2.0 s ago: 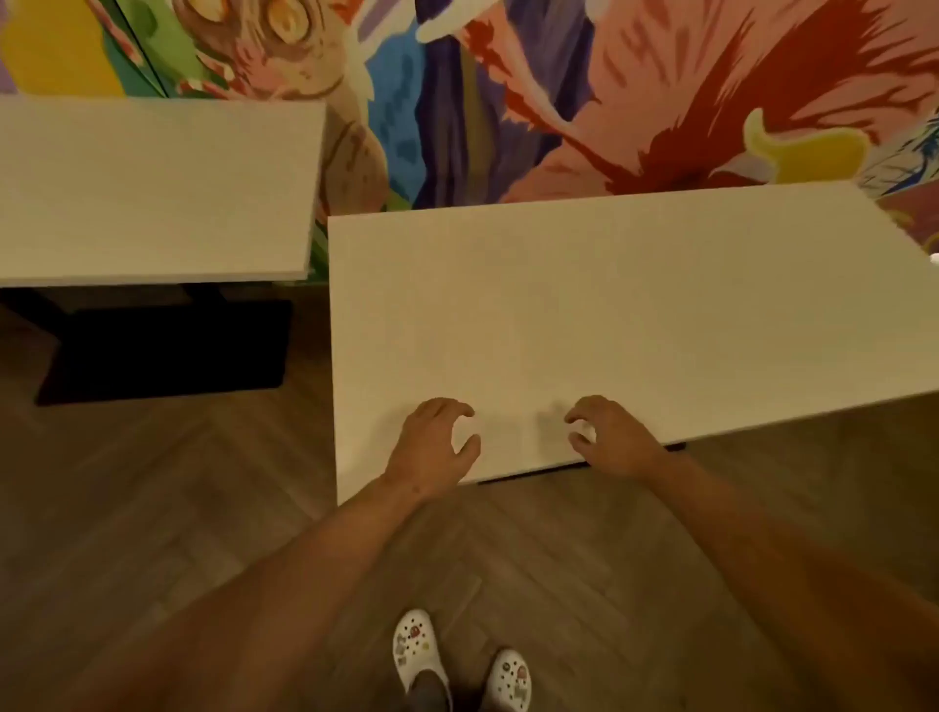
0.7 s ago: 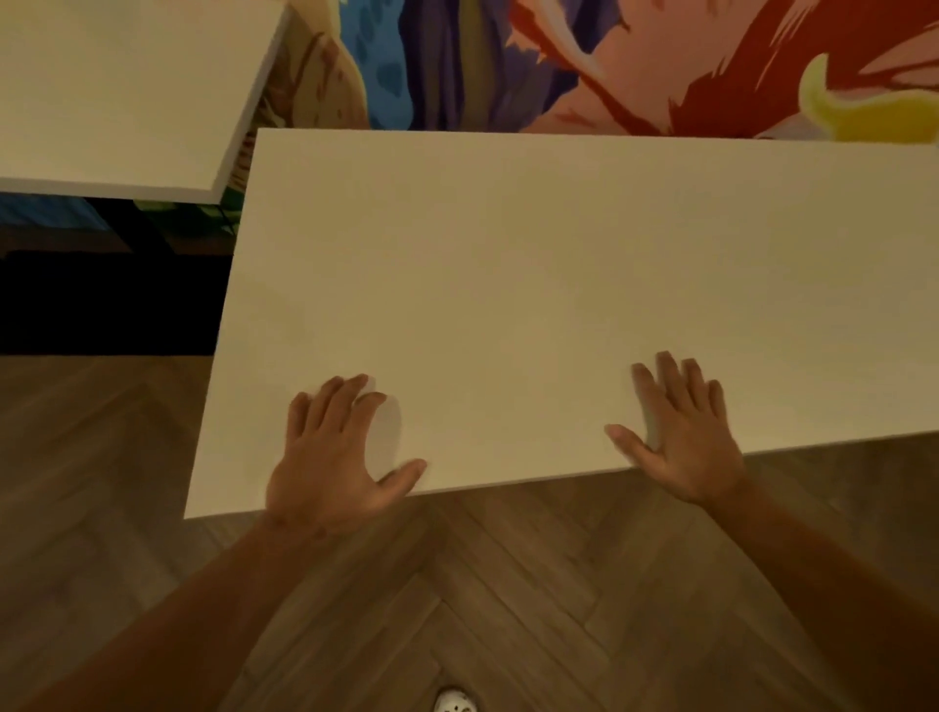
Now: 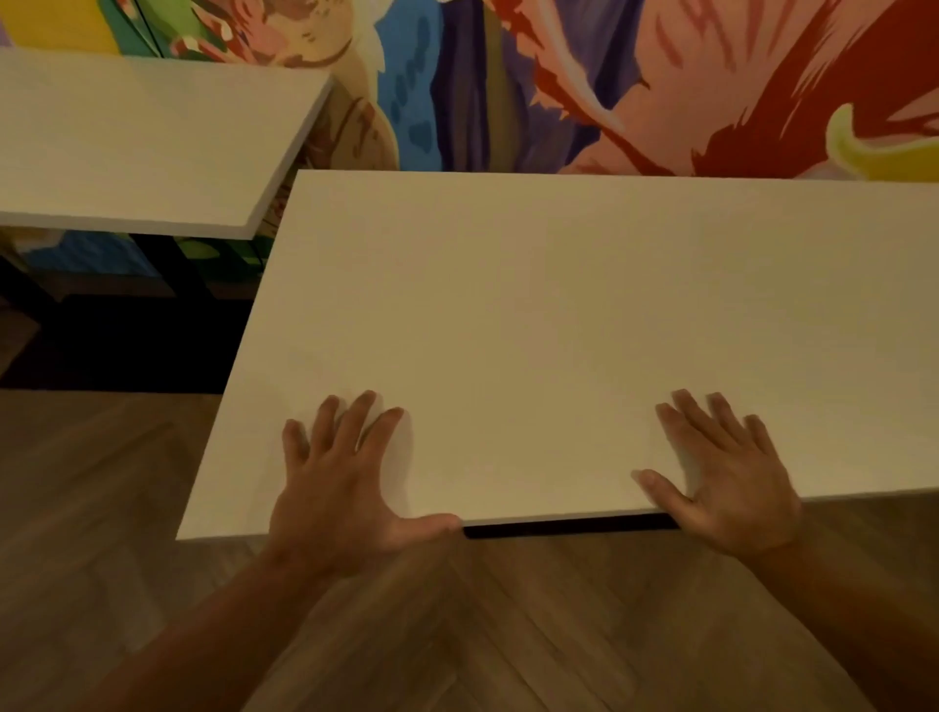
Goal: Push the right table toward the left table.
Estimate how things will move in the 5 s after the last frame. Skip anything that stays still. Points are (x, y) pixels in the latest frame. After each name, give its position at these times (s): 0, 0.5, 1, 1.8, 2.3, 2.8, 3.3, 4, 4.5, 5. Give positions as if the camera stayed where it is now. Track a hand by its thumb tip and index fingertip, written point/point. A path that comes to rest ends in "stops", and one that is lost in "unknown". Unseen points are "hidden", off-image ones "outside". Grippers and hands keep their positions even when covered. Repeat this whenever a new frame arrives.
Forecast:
white rectangular table with black base: (653, 326) (662, 309) (692, 301) (716, 300) (706, 270) (697, 245) (694, 217) (693, 173) (693, 153) (697, 146)
left hand: (454, 522)/(396, 418) (444, 488)/(392, 389) (437, 467)/(388, 369) (501, 442)/(442, 364) (490, 396)/(435, 327) (491, 350)/(440, 289) (501, 315)/(453, 262) (517, 261)/(469, 219) (524, 241)/(476, 202) (517, 235)/(475, 195)
right hand: (641, 467)/(665, 414) (630, 449)/(654, 399) (624, 434)/(639, 381) (696, 433)/(714, 380) (682, 397)/(697, 354) (671, 355)/(686, 320) (671, 319)/(684, 287) (666, 265)/(678, 241) (665, 241)/(677, 222) (659, 235)/(671, 217)

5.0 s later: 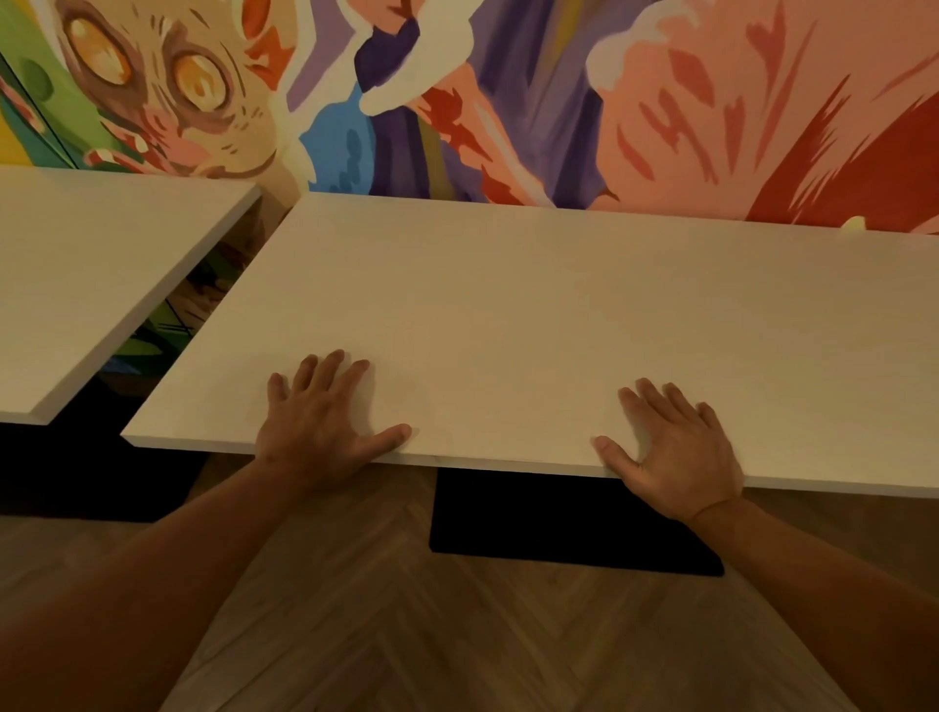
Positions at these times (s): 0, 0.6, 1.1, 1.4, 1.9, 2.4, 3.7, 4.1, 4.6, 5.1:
white rectangular table with black base: (646, 320) (627, 311) (607, 298) (591, 272) (584, 267) (612, 243) (549, 228) (534, 238) (533, 246) (507, 261)
left hand: (402, 428)/(361, 361) (401, 412)/(364, 350) (403, 416)/(366, 351) (401, 408)/(362, 345) (400, 411)/(365, 349) (400, 413)/(365, 351) (177, 383)/(180, 402) (185, 381)/(187, 405) (172, 392)/(165, 410) (116, 437)/(126, 460)
right hand: (601, 435)/(626, 393) (594, 423)/(621, 384) (598, 427)/(623, 386) (591, 418)/(618, 381) (590, 419)/(617, 376) (590, 421)/(618, 382) (302, 392)/(301, 420) (292, 393)/(289, 405) (293, 404)/(289, 421) (252, 443)/(252, 466)

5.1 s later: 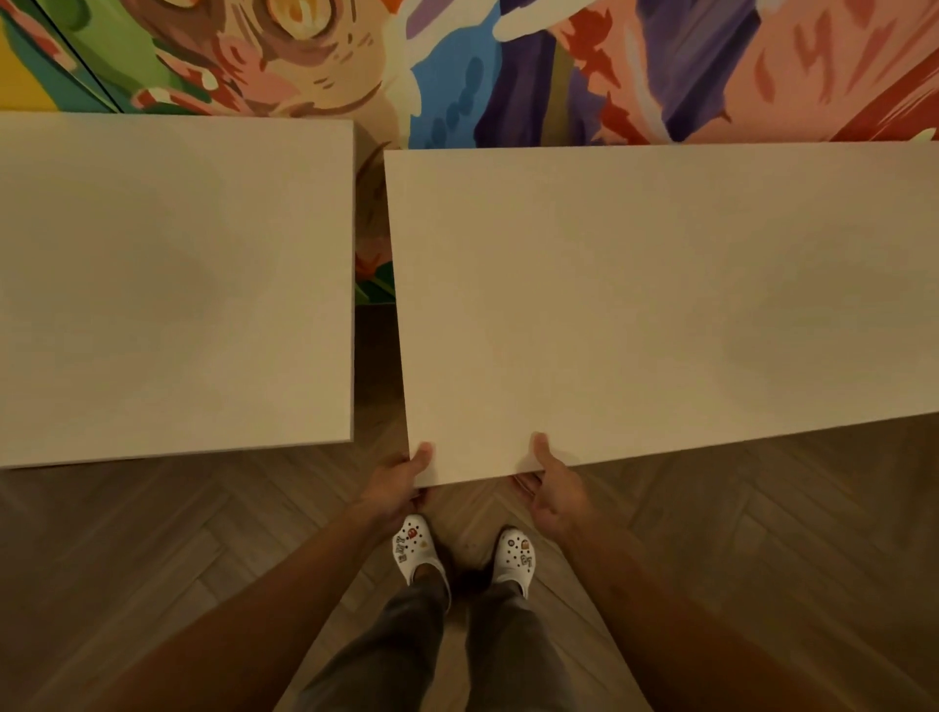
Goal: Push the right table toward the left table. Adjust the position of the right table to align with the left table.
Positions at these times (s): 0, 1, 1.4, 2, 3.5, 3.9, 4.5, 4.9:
white rectangular table with black base: (741, 288) (715, 300) (696, 304) (702, 321) (723, 321) (723, 321) (716, 326) (683, 337)
left hand: (431, 448)/(435, 459) (427, 425)/(418, 431) (439, 469)/(429, 452) (420, 474)/(410, 454) (448, 509)/(442, 484) (483, 482)/(462, 451) (506, 481)/(468, 443) (503, 479)/(466, 441)
right hand: (532, 437)/(521, 447) (517, 452)/(503, 464) (536, 444)/(518, 459) (524, 459)/(505, 467) (572, 485)/(573, 457) (608, 468)/(613, 421) (606, 461)/(618, 418) (604, 461)/(619, 414)

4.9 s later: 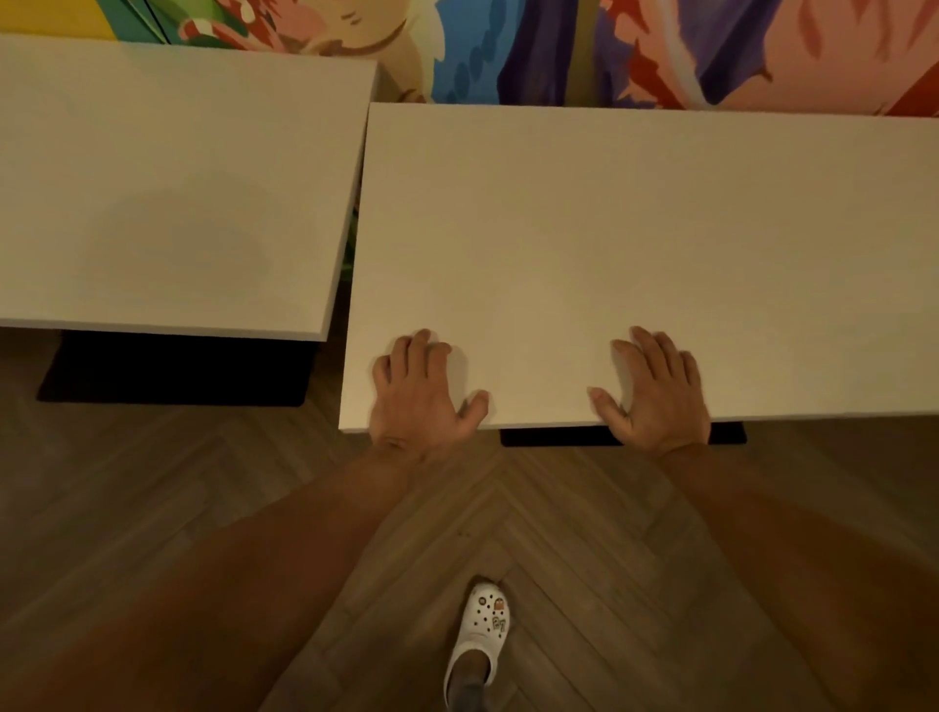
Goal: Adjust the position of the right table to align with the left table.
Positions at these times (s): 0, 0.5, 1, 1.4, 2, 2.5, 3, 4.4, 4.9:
white rectangular table with black base: (697, 255) (702, 256) (705, 245) (702, 234) (706, 228) (703, 224) (715, 226) (736, 232) (736, 232)
left hand: (479, 393)/(444, 352) (480, 381)/(445, 342) (475, 354)/(443, 315) (472, 327)/(442, 290) (469, 313)/(442, 276) (470, 316)/(442, 274) (476, 316)/(442, 274) (836, 305)/(810, 275) (931, 353)/(876, 310)
right hand: (597, 389)/(621, 347) (600, 382)/(620, 339) (594, 359)/(615, 323) (586, 337)/(609, 303) (582, 326)/(607, 294) (580, 327)/(605, 295) (590, 331)/(605, 296) outside outside

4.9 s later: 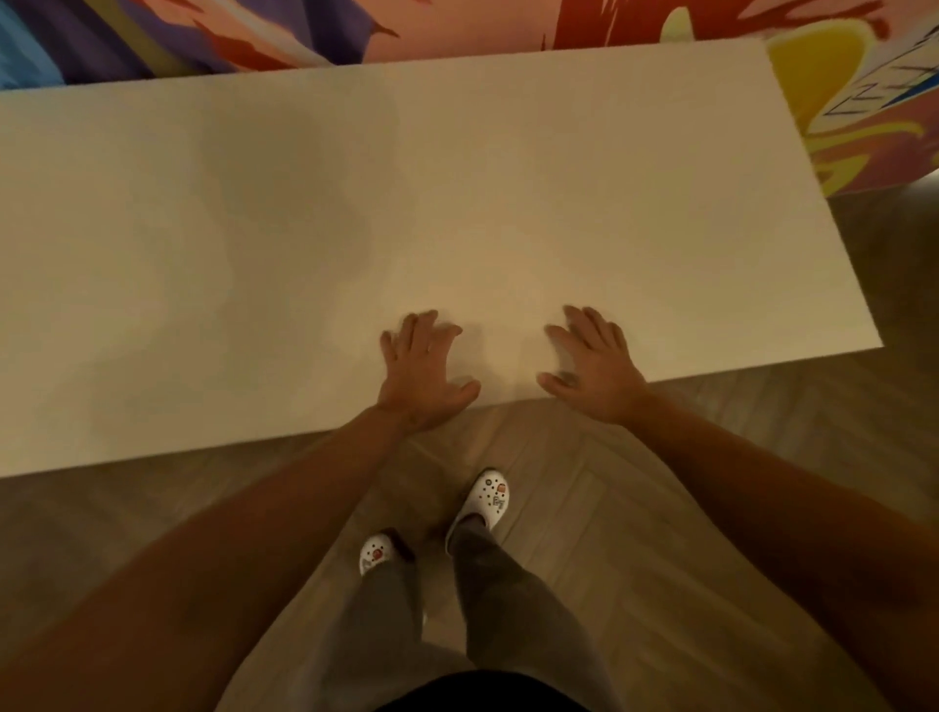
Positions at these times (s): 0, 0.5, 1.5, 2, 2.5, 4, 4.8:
white rectangular table with black base: (418, 220) (435, 220) (430, 220) (432, 220) (434, 221) (285, 249) (229, 272)
left hand: (475, 384)/(456, 333) (493, 386)/(457, 327) (506, 367)/(467, 313) (508, 364)/(469, 310) (509, 363)/(471, 310) (77, 404)/(77, 378) outside
right hand: (543, 375)/(553, 329) (544, 370)/(558, 322) (554, 350)/(567, 305) (556, 348)/(567, 302) (557, 348)/(568, 303) (173, 387)/(179, 358) (44, 455)/(87, 393)

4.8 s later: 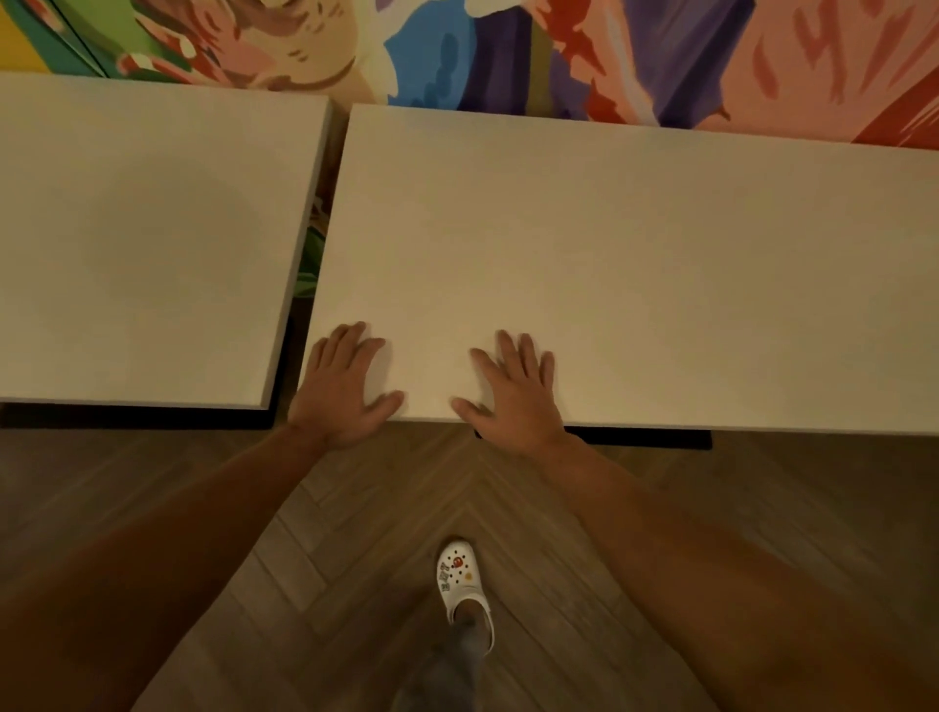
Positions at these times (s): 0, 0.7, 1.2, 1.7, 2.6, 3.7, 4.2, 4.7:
white rectangular table with black base: (690, 267) (666, 271) (665, 269) (662, 269) (658, 262) (658, 262) (649, 255) (660, 259)
left hand: (399, 394)/(378, 343) (398, 391)/(378, 343) (398, 383)/(377, 334) (398, 383)/(377, 335) (376, 386)/(374, 346) (313, 377)/(327, 389) (324, 378)/(337, 388) (324, 386)/(341, 394)
right hand: (455, 398)/(477, 353) (444, 385)/(473, 340) (444, 377)/(473, 333) (445, 378)/(474, 336) (448, 378)/(480, 340) (365, 369)/(370, 381) (362, 370)/(362, 385) (362, 371)/(360, 386)

